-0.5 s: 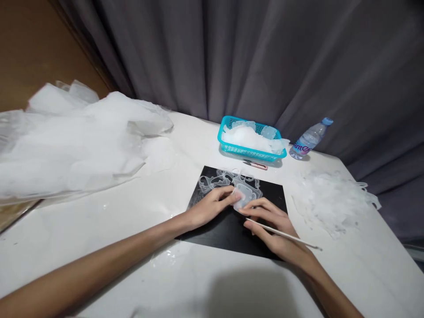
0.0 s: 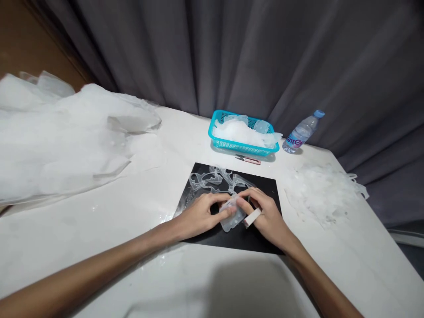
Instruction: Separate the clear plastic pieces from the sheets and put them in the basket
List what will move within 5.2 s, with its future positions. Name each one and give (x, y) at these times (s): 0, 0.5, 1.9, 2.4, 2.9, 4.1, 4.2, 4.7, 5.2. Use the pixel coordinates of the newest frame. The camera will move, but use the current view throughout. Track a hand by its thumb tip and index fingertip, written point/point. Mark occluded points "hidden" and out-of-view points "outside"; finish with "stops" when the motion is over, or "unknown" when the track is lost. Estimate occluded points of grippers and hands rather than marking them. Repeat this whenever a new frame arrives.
clear molded plastic piece: (232, 215) (234, 227) (229, 218) (231, 215) (228, 210) (233, 232) (228, 217) (226, 213) (224, 207)
stringy clear plastic sheet offcut: (217, 180) (219, 183) (220, 184) (220, 183) (220, 182) (226, 186) (228, 186) (220, 184) (324, 180)
thin flat metal tool: (252, 217) (256, 214) hidden (251, 206) (261, 212) (277, 192) (283, 191) (247, 212) (378, 199)
left hand: (237, 209)/(235, 214) (237, 216)/(235, 217) (237, 209)/(233, 212) (231, 209)/(233, 211) (237, 204)/(229, 203) (231, 227)/(242, 225) (231, 220)/(237, 219) (230, 211)/(235, 209) (229, 197)/(227, 202)
right hand: (240, 199)/(238, 203) (237, 214)/(243, 217) (242, 206)/(242, 213) (245, 199)/(245, 206) (244, 206)/(239, 210) (262, 189)/(260, 193) (268, 184)/(268, 190) (240, 201)/(238, 191) (353, 173)/(340, 174)

